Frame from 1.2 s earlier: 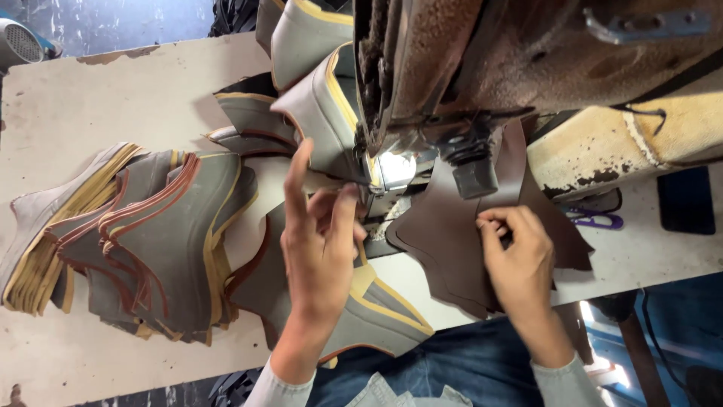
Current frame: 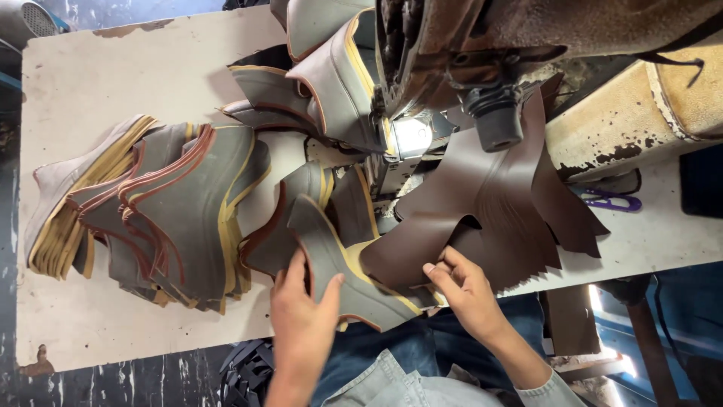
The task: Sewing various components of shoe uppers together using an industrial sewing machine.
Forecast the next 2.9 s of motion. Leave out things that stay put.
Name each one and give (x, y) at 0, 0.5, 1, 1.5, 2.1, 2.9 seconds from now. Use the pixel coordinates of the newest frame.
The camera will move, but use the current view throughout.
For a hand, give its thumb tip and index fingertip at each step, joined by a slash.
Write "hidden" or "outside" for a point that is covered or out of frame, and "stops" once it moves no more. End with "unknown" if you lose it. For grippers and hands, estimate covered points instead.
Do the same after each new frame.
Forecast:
dark brown leather piece: (412, 246) (435, 240) (446, 240) (446, 250) (456, 251) (490, 230)
grey shoe upper panel with red-brown reverse: (337, 277) (287, 265) (297, 243) (305, 251) stops
small yellow leather piece: (357, 258) (357, 258) (357, 258) (384, 251) (317, 223) hidden
left hand: (341, 283)/(313, 254) (290, 299)/(289, 280) (362, 276)/(356, 238) (387, 269)/(376, 242) (314, 233)/(311, 220) (378, 254)/(362, 237)
right hand: (428, 271)/(425, 274) (462, 253)/(452, 251) (467, 261)/(463, 269) (456, 278)/(465, 296) (458, 278)/(466, 301) (519, 245)/(502, 232)

